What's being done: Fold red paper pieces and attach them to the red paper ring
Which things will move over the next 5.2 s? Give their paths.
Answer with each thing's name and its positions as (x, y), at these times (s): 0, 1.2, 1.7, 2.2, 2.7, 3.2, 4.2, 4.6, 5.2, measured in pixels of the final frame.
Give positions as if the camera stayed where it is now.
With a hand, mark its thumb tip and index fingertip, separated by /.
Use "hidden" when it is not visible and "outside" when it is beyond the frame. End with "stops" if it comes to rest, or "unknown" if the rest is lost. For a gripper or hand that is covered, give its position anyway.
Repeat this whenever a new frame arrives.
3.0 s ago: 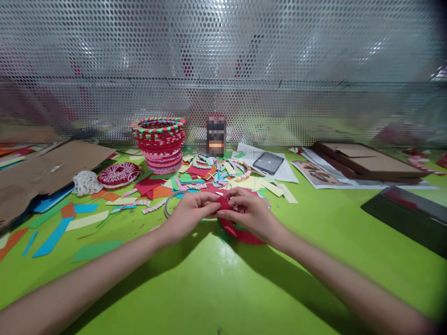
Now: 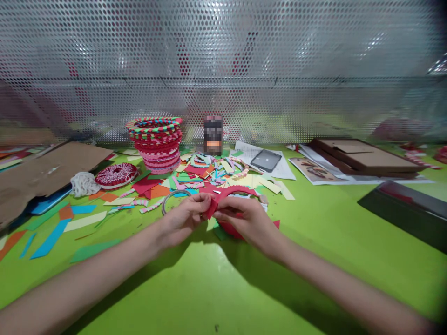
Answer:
red paper piece: (210, 207) (210, 209) (211, 211) (215, 213) (215, 208) (219, 201) (217, 206) (220, 204) (216, 206)
left hand: (217, 202)/(209, 206) (218, 199)/(217, 196) (218, 202)/(215, 198) (219, 204)/(218, 201) (215, 201)/(209, 199) (215, 202)/(218, 198) (220, 209)/(219, 204) (222, 211)/(219, 205) (213, 210)/(216, 213)
right hand: (213, 214)/(213, 218) (226, 206)/(217, 201) (219, 201)/(216, 206) (222, 204)/(219, 201) (220, 212)/(212, 212) (219, 212)/(215, 213) (218, 202)/(224, 206) (219, 202)/(227, 197) (218, 206)/(223, 206)

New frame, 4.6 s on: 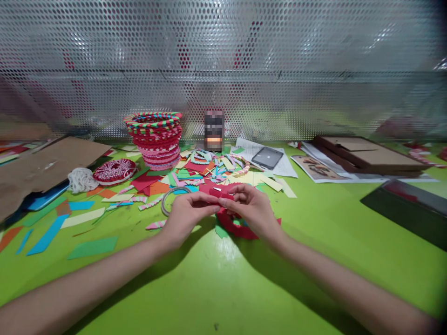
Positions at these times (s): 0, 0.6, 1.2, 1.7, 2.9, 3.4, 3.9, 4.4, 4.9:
left hand: (222, 208)/(219, 202) (213, 208)/(217, 211) (220, 210)/(221, 212) (219, 208)/(219, 210) (217, 201)/(214, 195) (216, 199)/(211, 194) (219, 203)/(216, 197) (214, 198)/(212, 193) (217, 200)/(217, 193)
right hand: (219, 199)/(228, 194) (218, 204)/(224, 204) (221, 200)/(226, 199) (222, 201)/(224, 201) (217, 206)/(223, 202) (215, 216)/(218, 208) (216, 211)/(222, 198) (224, 202)/(217, 204) (224, 200)/(222, 203)

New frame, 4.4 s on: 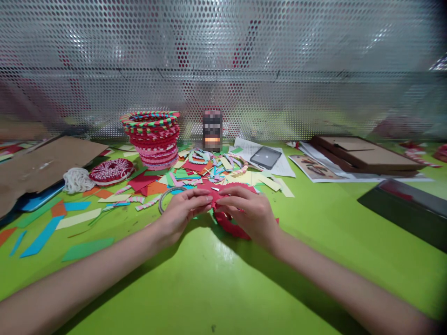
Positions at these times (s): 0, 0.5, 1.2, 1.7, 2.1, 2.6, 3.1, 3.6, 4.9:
red paper piece: (214, 200) (216, 199) (213, 200) (213, 198) (216, 199) (215, 203) (216, 201) (216, 206) (211, 216)
left hand: (212, 198)/(210, 193) (215, 200)/(215, 193) (220, 206)/(217, 200) (219, 205)/(218, 196) (216, 201)/(213, 197) (219, 200)/(216, 204) (219, 201)/(217, 204) (210, 206)/(220, 208) (200, 212)/(209, 219)
right hand: (222, 203)/(215, 205) (222, 200)/(220, 204) (224, 210)/(213, 206) (222, 202)/(217, 200) (219, 203)/(220, 204) (215, 209)/(222, 200) (212, 209)/(219, 206) (216, 200)/(218, 203) (225, 218)/(221, 231)

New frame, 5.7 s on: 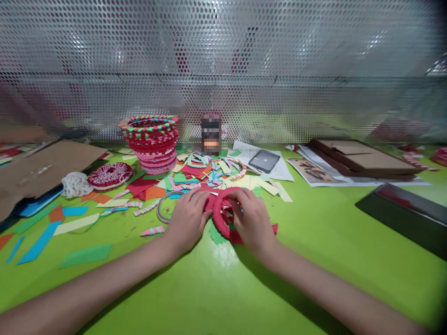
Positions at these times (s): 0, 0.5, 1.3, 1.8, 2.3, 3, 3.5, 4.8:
red paper piece: (208, 196) (206, 197) (203, 191) (213, 197) (214, 203) (214, 205) (216, 205) (219, 204)
left hand: (211, 209)/(211, 195) (201, 212)/(208, 210) (200, 181)/(197, 188) (211, 194)/(205, 195) (213, 198)/(211, 199) (215, 202)/(213, 202) (216, 206)/(215, 206) (220, 205)/(221, 211)
right hand: (235, 204)/(225, 203) (233, 199)/(228, 203) (218, 198)/(216, 197) (223, 195)/(226, 198) (227, 205)/(217, 204) (218, 204)/(220, 201) (217, 205)/(219, 201) (215, 215)/(210, 219)

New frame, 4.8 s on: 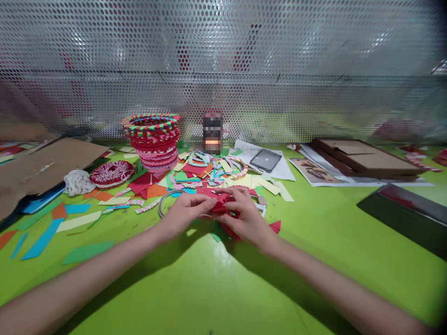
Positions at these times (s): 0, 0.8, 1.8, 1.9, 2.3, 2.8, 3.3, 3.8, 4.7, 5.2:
red paper piece: (220, 203) (217, 198) (219, 198) (219, 196) (217, 203) (217, 205) (217, 207) (215, 208) (213, 215) (212, 216)
left hand: (222, 204)/(222, 210) (217, 201)/(216, 202) (218, 203)/(214, 199) (217, 203)/(213, 201) (214, 209)/(210, 210) (218, 205)/(213, 207) (216, 208)/(210, 209) (218, 202)/(217, 203) (217, 204)/(217, 205) (218, 207)/(218, 203)
right hand: (216, 214)/(212, 217) (217, 207)/(224, 198) (219, 201)/(226, 202) (218, 204)/(226, 204) (213, 211)/(218, 209) (219, 201)/(218, 203) (218, 202)/(217, 209) (215, 209)/(216, 209) (218, 206)/(219, 203) (221, 204)/(218, 207)

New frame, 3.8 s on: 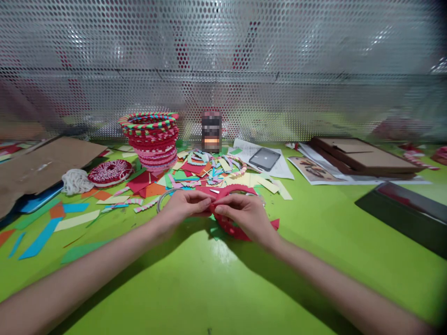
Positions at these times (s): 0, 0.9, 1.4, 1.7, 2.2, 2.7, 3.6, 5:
left hand: (216, 201)/(216, 201) (216, 203)/(216, 204) (217, 205)/(216, 201) (217, 207)/(216, 203) (212, 200)/(205, 197) (213, 201)/(214, 197) (217, 206)/(213, 201) (216, 209)/(218, 210)
right hand: (214, 207)/(214, 207) (217, 204)/(217, 201) (219, 203)/(217, 205) (217, 205)/(220, 201) (218, 213)/(208, 220) (218, 201)/(221, 202) (217, 201)/(224, 200) (218, 202)/(220, 201)

